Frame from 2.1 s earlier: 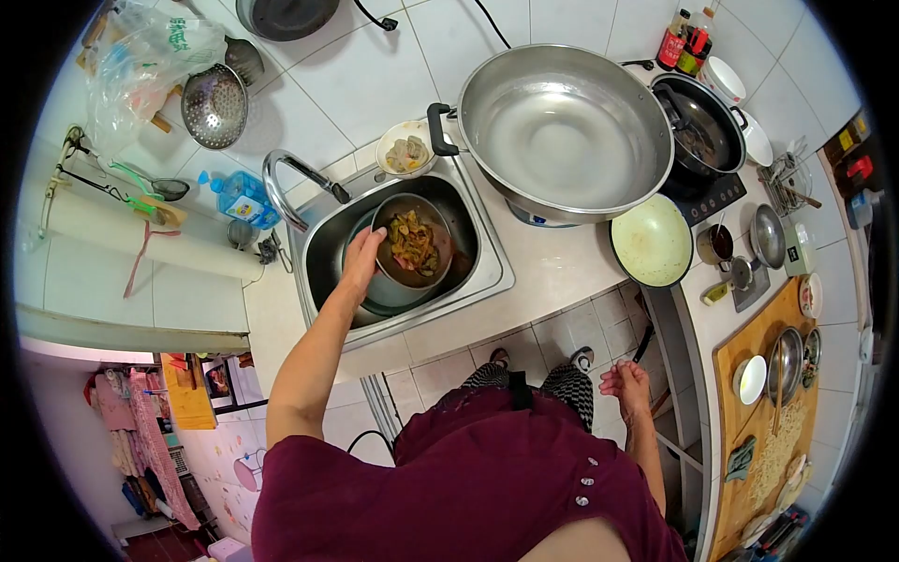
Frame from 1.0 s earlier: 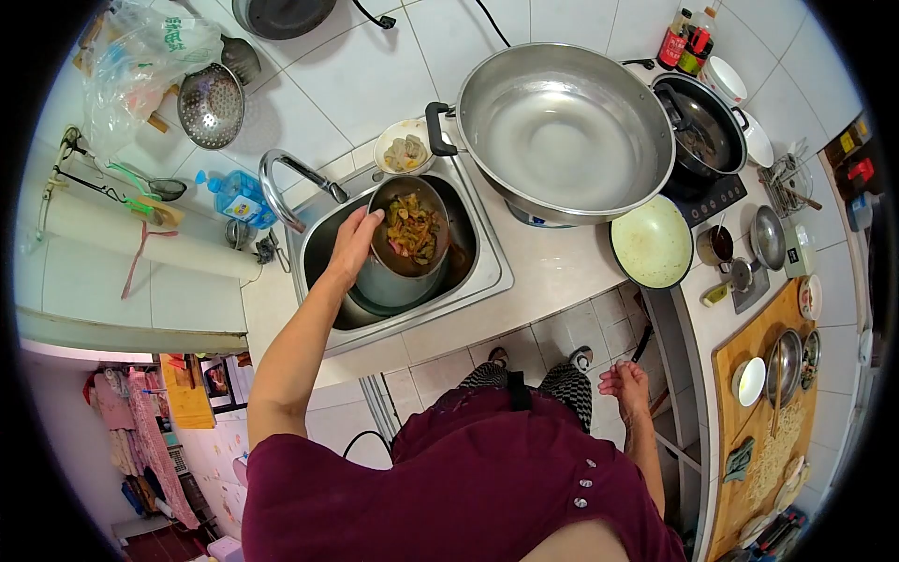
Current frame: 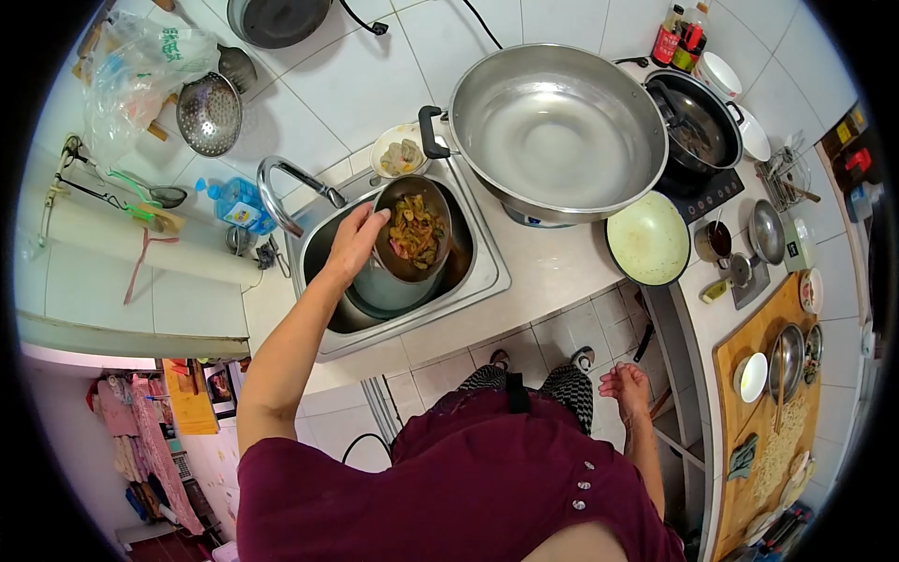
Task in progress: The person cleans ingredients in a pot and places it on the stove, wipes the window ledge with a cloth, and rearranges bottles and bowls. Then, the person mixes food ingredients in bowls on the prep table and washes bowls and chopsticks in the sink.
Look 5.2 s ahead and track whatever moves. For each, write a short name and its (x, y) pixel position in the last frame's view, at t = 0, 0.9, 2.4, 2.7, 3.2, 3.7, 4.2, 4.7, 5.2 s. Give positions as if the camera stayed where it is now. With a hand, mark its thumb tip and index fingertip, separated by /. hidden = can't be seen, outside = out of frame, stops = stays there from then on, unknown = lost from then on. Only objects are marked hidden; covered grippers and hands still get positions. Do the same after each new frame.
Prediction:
stainless steel bowl: (412, 228) (418, 232) (448, 292) (513, 313) (638, 316) (747, 329) (785, 319) (785, 307) (777, 309)
small plain white bowl: (751, 377) (751, 377) (751, 377) (751, 377) (751, 377) (751, 376) (755, 371) (767, 361) (752, 370)
left hand: (386, 207)/(381, 203) (396, 210)/(384, 203) (399, 287)/(417, 282) (469, 298)/(491, 293) (617, 300)/(630, 298) (745, 326)/(739, 316) (784, 313)/(778, 302) (783, 300)/(778, 291) (773, 294)/(769, 293)

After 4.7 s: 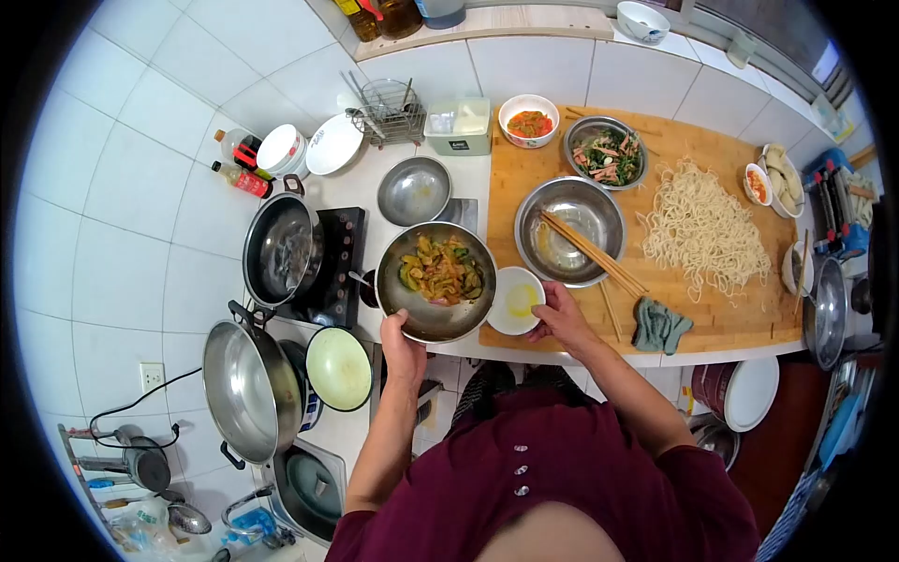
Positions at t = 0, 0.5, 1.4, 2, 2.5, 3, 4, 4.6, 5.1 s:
stainless steel bowl: (435, 281) (424, 283) (315, 231) (325, 305) (386, 315) (458, 308) (484, 312) (492, 303) (501, 300)
small plain white bowl: (514, 301) (523, 313) (527, 308) (529, 308) (514, 320) (525, 316) (518, 327) stops
left hand: (404, 309)/(413, 286) (405, 302)/(422, 283) (300, 255)/(316, 248) (317, 325)/(335, 316) (359, 329)/(369, 316) (407, 313)/(421, 307) (470, 308)/(457, 281) (487, 311)/(470, 278) (500, 317)/(481, 278)
right hand: (535, 304)/(536, 286) (545, 316)/(540, 302) (550, 307)/(545, 299) (547, 312)/(546, 301) (534, 322)/(531, 301) (543, 317)/(542, 315) (535, 290)/(519, 273) (534, 298)/(528, 281) (548, 315)/(532, 296)

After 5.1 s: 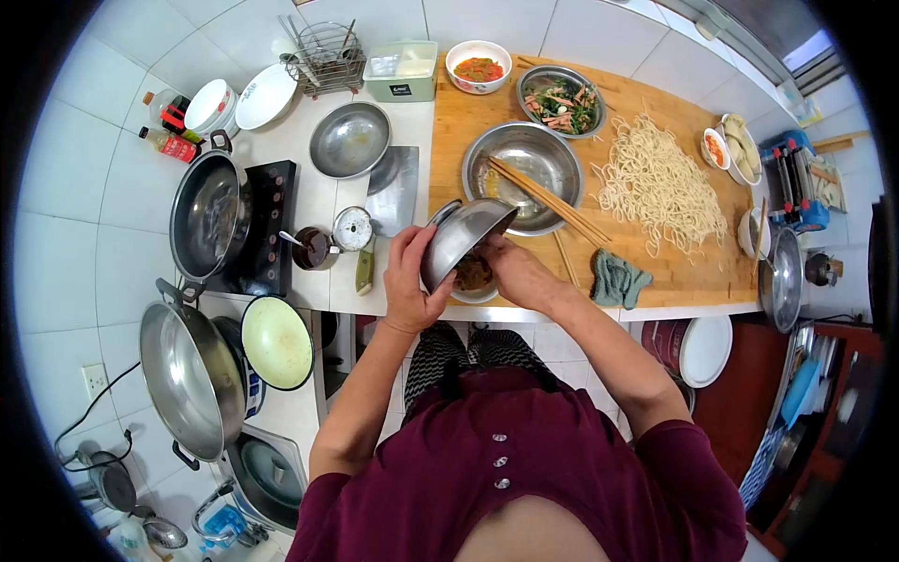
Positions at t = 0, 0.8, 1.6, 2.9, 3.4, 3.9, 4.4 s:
stainless steel bowl: (465, 242) (487, 236) (493, 228) (272, 509) (312, 556) (295, 560) hidden
left hand: (453, 269)/(430, 224) (458, 265)/(438, 217) (451, 259)/(428, 212) (284, 519)/(286, 502) (322, 561)/(320, 553) (294, 521)/(296, 513) (367, 411)/(367, 400)
right hand: (502, 267)/(483, 247) (490, 260)/(474, 241) (467, 271)/(461, 259) (361, 352)/(357, 353) (328, 413)/(332, 414) (360, 411)/(358, 411) (468, 367)/(460, 360)

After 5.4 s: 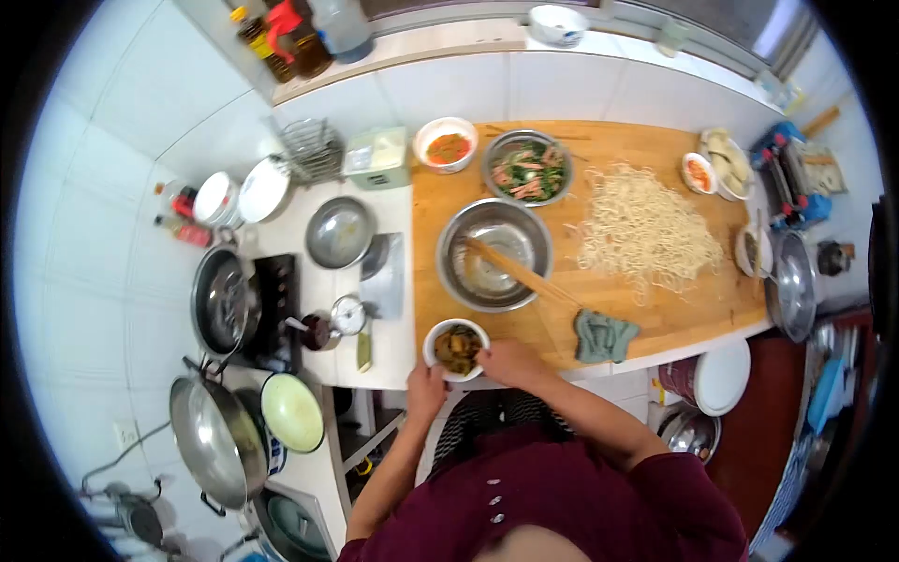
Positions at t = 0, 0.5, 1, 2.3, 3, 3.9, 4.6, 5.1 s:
small plain white bowl: (457, 350) (464, 348) (535, 335) (644, 38) stops
white bowl with blue pattern: (558, 25) (558, 25) (558, 25) (558, 25) (599, 69) (586, 268) (711, 265) (757, 248)
piece of ginger: hidden hidden (556, 19) (575, 18) (615, 60) hidden (712, 106) (698, 80)
left hand: (437, 362)/(441, 364) (442, 358)/(444, 363) (449, 355)/(464, 352) (554, 18)/(549, 32) (586, 64)/(585, 67) (585, 291)/(606, 255) (703, 111)/(716, 94) (705, 67)/(707, 60)
right hand: (479, 350)/(489, 358) (488, 350)/(499, 362) (563, 341)/(569, 369) (660, 43)/(661, 58) (647, 78)/(626, 95) (619, 255)/(598, 273) (736, 270)/(719, 270) (777, 250)/(761, 247)

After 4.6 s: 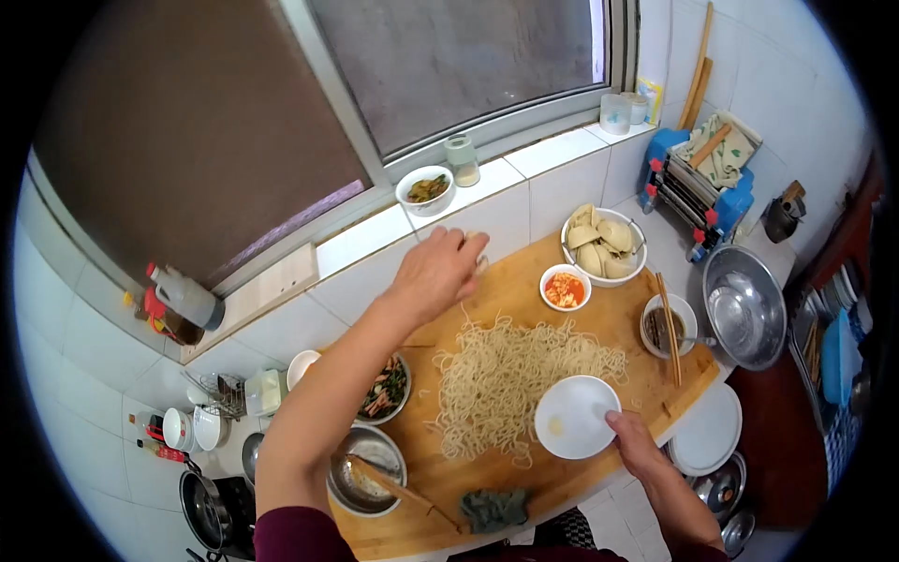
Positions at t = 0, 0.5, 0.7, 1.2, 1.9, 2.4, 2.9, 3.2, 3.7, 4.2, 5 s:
white bowl with blue pattern: (577, 416) (658, 329) (661, 325) (637, 345) (481, 465) (493, 467) (453, 443) (459, 425) (465, 423) (465, 428) (429, 369)
white bowl with pink flower pattern: (302, 370) (302, 370) (302, 370) (302, 370) (309, 375) (300, 393) (370, 405) (406, 397) (439, 391) (422, 413) (297, 474)
piece of ginger: (479, 263) (486, 210) (487, 195) (490, 168) stops
left hand: (470, 277)/(481, 241) (512, 167)/(513, 155) (501, 167)/(503, 156) (457, 249)/(463, 225) (310, 391)/(317, 389) (287, 412)/(295, 403) (348, 430)/(339, 397) (378, 422)/(356, 381) (393, 421)/(373, 377) (379, 440)/(332, 409) (293, 491)/(289, 474)
right hand: (605, 415)/(588, 418) (677, 337)/(658, 341) (681, 332)/(661, 337) (668, 339)/(645, 345) (527, 458)/(529, 438) (544, 459)/(542, 436) (486, 423)/(479, 435) (486, 410)/(477, 424) (487, 400)/(475, 414) (493, 399)/(473, 408) (464, 348)/(454, 371)

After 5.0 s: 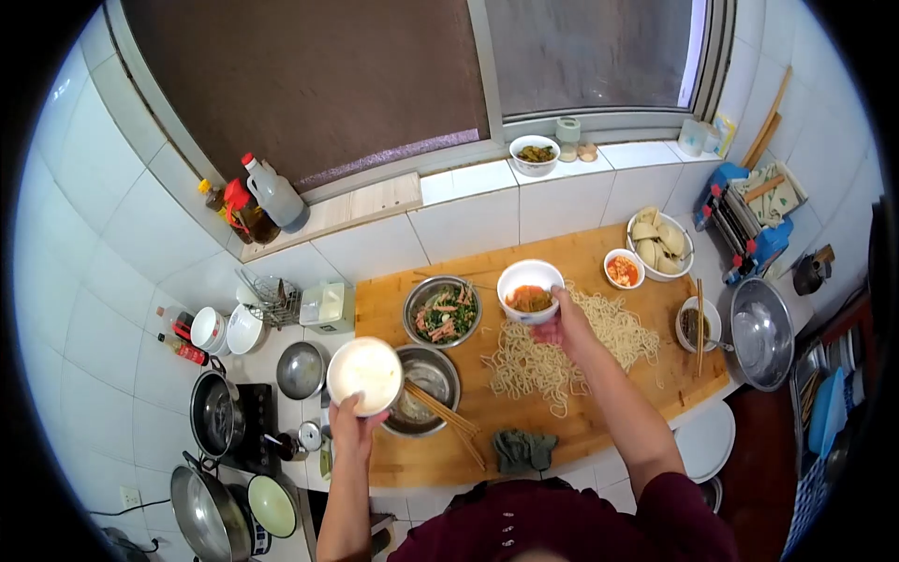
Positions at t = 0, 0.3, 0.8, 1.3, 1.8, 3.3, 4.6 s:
small plain white bowl: (534, 155) (534, 155) (534, 155) (535, 153) (510, 160) (493, 162) (493, 162)
white bowl with blue pattern: (531, 291) (493, 182) (479, 164) (454, 172) stops
white bowl with pink flower pattern: (364, 377) (323, 410) (313, 415) (320, 416) (317, 416) (489, 434) (381, 457)
left hand: (355, 393)/(351, 378) (317, 423)/(312, 413) (303, 424)/(301, 416) (312, 425)/(312, 419) (305, 423)/(307, 418) (460, 442)/(472, 429) (371, 469)/(380, 467)
right hand: (555, 284)/(537, 305) (511, 176)/(497, 205) (500, 155)/(496, 189) (547, 148)/(545, 174) (516, 162)/(510, 180) (603, 420)/(595, 436) (639, 487)/(632, 493)

